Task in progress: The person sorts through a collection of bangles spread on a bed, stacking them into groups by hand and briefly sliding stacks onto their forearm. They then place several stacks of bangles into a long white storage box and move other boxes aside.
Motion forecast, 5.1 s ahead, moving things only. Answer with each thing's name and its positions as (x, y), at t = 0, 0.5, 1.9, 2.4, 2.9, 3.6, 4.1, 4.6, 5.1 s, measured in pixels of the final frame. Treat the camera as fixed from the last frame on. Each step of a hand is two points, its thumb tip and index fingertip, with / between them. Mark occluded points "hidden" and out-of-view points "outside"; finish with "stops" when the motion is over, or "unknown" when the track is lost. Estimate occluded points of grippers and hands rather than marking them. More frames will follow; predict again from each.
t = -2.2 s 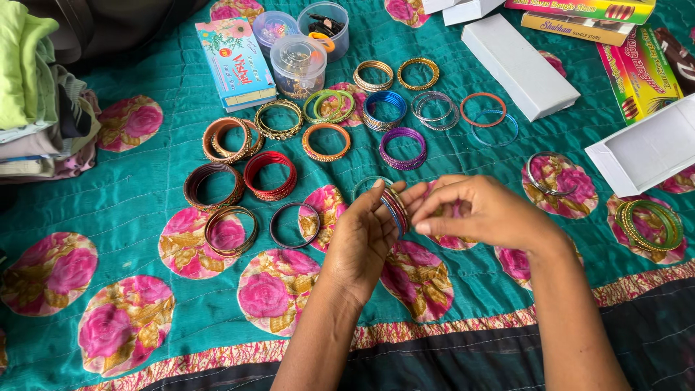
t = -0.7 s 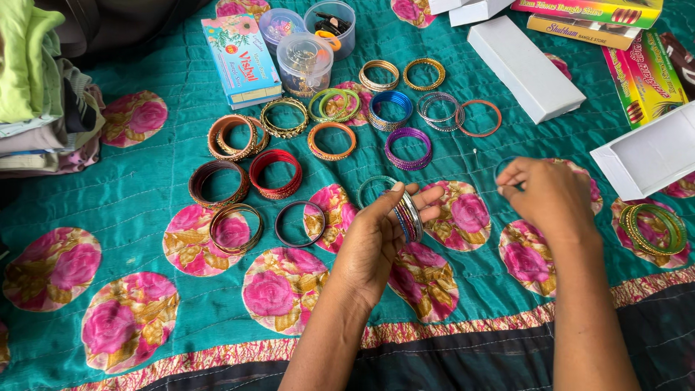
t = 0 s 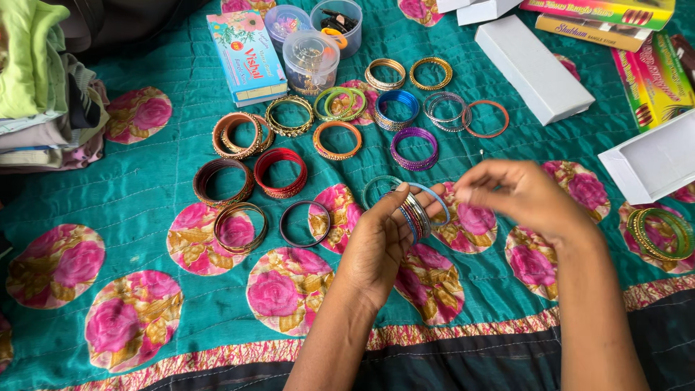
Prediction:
mixed multicolour bangle stack: (415, 217) (405, 213) (443, 223) (431, 233) (441, 244) (527, 110) (498, 116) (491, 127) (491, 127)
thin orange-red bangle: (485, 118) (525, 149) (461, 223) (446, 235) (460, 247) (539, 110) (502, 114) (487, 130) (487, 130)
left hand: (402, 184)/(424, 190) (399, 183)/(416, 184) (450, 220)/(458, 215) (419, 195)/(404, 197) (455, 227)/(424, 210) (425, 200)/(423, 197) (436, 207)/(437, 209) (445, 210)/(441, 211) (441, 210)/(440, 211)
right hand: (463, 197)/(458, 191) (514, 165)/(520, 161) (425, 256)/(426, 190) (416, 260)/(418, 195) (421, 279)/(425, 209) (508, 145)/(520, 90) (491, 151)/(487, 97) (492, 164)/(480, 160) (517, 179)/(517, 173)

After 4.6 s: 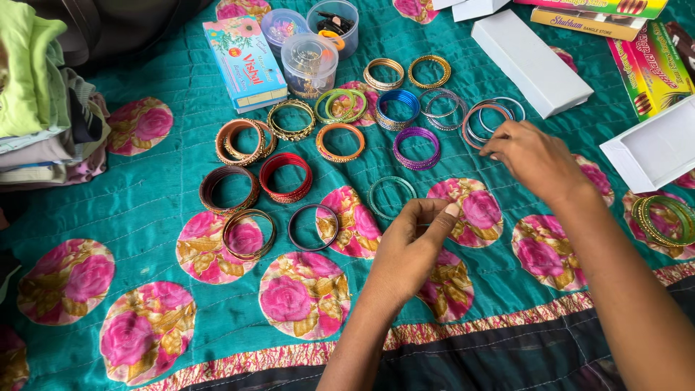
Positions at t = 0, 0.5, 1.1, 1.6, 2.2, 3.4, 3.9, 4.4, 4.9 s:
short white box tray: (656, 148) (656, 148) (656, 148) (590, 85) (365, 185) (435, 221) (462, 229) (463, 234) (465, 241)
blue bangle stack: (397, 110) (397, 110) (397, 110) (397, 110) (397, 110) (432, 182) (451, 185) (448, 192) (455, 197)
left hand: (453, 208)/(448, 208) (449, 208)/(447, 209) (450, 211)/(446, 213) (447, 207)/(441, 207) (359, 178)/(356, 173) (406, 187)/(424, 193) (427, 201)/(444, 205) (432, 212)/(437, 208) (436, 214)/(434, 205)
right hand: (494, 159)/(482, 155) (521, 173)/(520, 167) (565, 174)/(579, 165) (564, 173)/(551, 174) (457, 170)/(454, 162) (436, 214)/(446, 196) (453, 220)/(458, 195) (448, 224)/(451, 206) (451, 222)/(453, 209)

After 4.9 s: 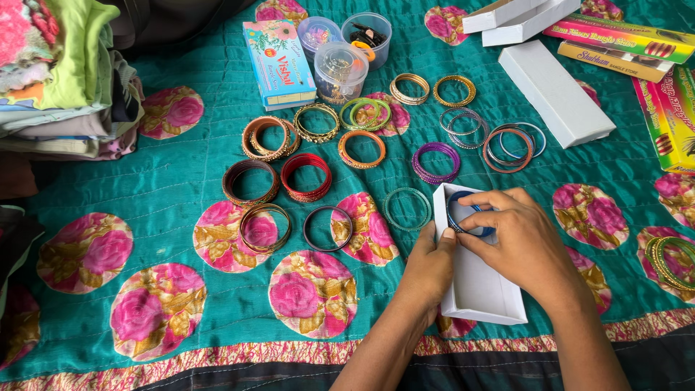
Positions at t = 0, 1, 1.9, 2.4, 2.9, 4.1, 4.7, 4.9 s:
red bangle stack: (306, 177) (306, 177) (306, 177) (312, 172) (498, 237) (470, 271) (474, 274) (476, 274)
left hand: (449, 230)/(447, 220) (451, 237)/(434, 222) (432, 214)/(455, 216) (435, 214)/(462, 217) (419, 211)/(455, 219) (426, 210)/(466, 230) (438, 220)/(452, 225) (448, 235)/(436, 223)
right hand: (463, 239)/(467, 227) (459, 243)/(462, 224) (329, 204)/(322, 183) (326, 196)/(327, 184) (496, 261)/(511, 243) (470, 288)/(470, 284) (501, 237)/(498, 226) (516, 220)/(518, 213)

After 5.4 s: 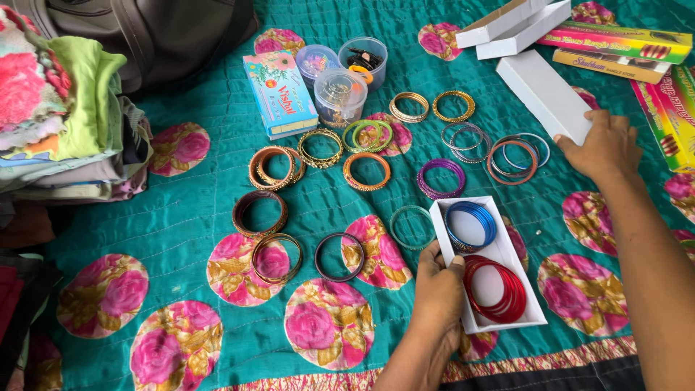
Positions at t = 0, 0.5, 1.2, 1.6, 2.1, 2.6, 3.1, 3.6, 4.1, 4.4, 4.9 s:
short white box tray: (486, 263) (483, 260) (479, 253) (479, 251) (482, 252) (475, 248) (476, 250) (478, 254) (478, 259) (481, 254) (473, 245)
blue bangle stack: (470, 226) (467, 224) (465, 220) (463, 220) (469, 219) (457, 214) (457, 216) (458, 218) (462, 226) (462, 217) (459, 212)
red bangle stack: (493, 289) (493, 286) (488, 279) (486, 276) (490, 278) (484, 270) (487, 273) (487, 276) (489, 281) (490, 275) (489, 265)
long white cardboard box: (548, 100) (561, 113) (588, 112) (586, 148) (591, 153) (588, 164) (584, 166) (556, 171) stops
brown and yellow Shubham box lid: (610, 65) (610, 65) (610, 65) (610, 65) (610, 65) (610, 65) (610, 65) (610, 65) (596, 61) (606, 97) (504, 170)
left hand: (459, 258)/(448, 242) (457, 255)/(447, 240) (456, 249)/(443, 237) (456, 248)/(445, 235) (459, 256)/(444, 234) (453, 254)/(444, 239) (454, 256)/(446, 245) (454, 263)/(449, 252) (458, 272)/(446, 253) (458, 263)/(450, 247) (461, 252)/(452, 239)
right hand: (547, 133)/(591, 99) (569, 175)/(606, 153) (574, 162)/(618, 155) (552, 190)/(601, 184) (559, 182)/(608, 178) (558, 197)/(609, 191) (543, 211)/(586, 201) (604, 142)/(626, 136) (623, 56)/(632, 36) (636, 107)/(630, 101) (519, 223)/(519, 218)

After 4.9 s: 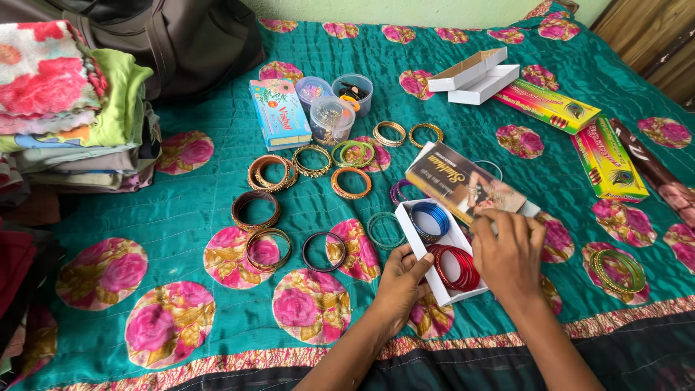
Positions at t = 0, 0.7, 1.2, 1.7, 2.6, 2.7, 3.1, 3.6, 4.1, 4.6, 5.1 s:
short white box tray: (440, 250) (439, 248) (429, 257) (430, 258) (438, 263) (438, 265) (434, 265) (432, 267) (434, 273) (436, 271) (439, 217)
brown and yellow Shubham box lid: (465, 186) (474, 210) (437, 235) (440, 243) (444, 252) (442, 255) (437, 255) (435, 257) (441, 255) (438, 262) (441, 210)
left hand: (429, 254)/(422, 246) (427, 256)/(420, 248) (426, 259)/(421, 247) (424, 260)/(420, 248) (405, 230)/(387, 222) (405, 232)/(396, 222) (395, 236)/(399, 224) (396, 234)/(403, 223) (370, 228)/(398, 223) (401, 238)/(390, 226) (381, 234)/(390, 224)
right hand: (477, 230)/(476, 226) (465, 247)/(502, 223) (433, 272)/(457, 229) (435, 284)/(456, 234) (460, 304)/(455, 238) (457, 308)/(450, 241) (447, 304)/(441, 245) (446, 304)/(439, 244) (449, 299)/(443, 244) (448, 289)/(445, 237) (485, 219)/(467, 217)

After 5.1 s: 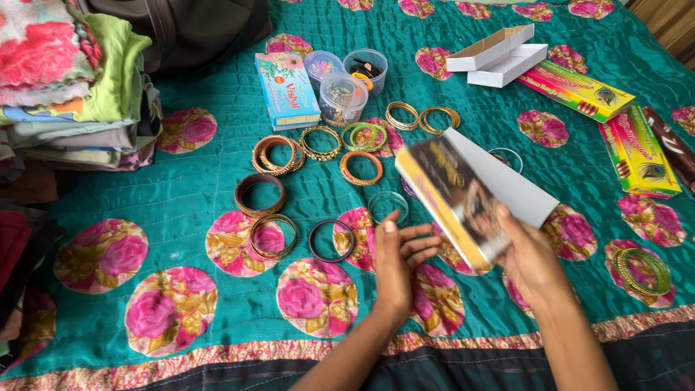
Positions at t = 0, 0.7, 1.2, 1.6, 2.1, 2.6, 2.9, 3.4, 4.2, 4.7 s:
short white box tray: (453, 206) (284, 80) stops
long white cardboard box: (500, 181) (500, 181) (490, 180) (498, 158) (438, 214) (407, 239) (351, 239) (389, 249) (398, 256) (403, 259)
brown and yellow Shubham box lid: (455, 200) (282, 73) stops
thin silver-lilac bangle stack: hidden hidden hidden (449, 152) (449, 152) (449, 152) (449, 152) (449, 152) (409, 203) (392, 208)
left hand: (391, 224)/(400, 212) (448, 263)/(434, 246) (424, 240)/(422, 224) (417, 236)/(417, 223) (410, 230)/(413, 207) (383, 219)/(415, 212) (302, 212)/(352, 206) (353, 213)/(389, 217) (353, 216)/(407, 222) (365, 219)/(399, 224)
right hand: (503, 211)/(482, 208) (284, 87)/(301, 70) (435, 164)/(450, 139) (503, 197)/(535, 169) (485, 216)/(441, 233) (456, 210)/(461, 204) (373, 266)/(360, 230) (447, 172)/(450, 156) (423, 234)/(422, 222) (395, 232)/(395, 217)

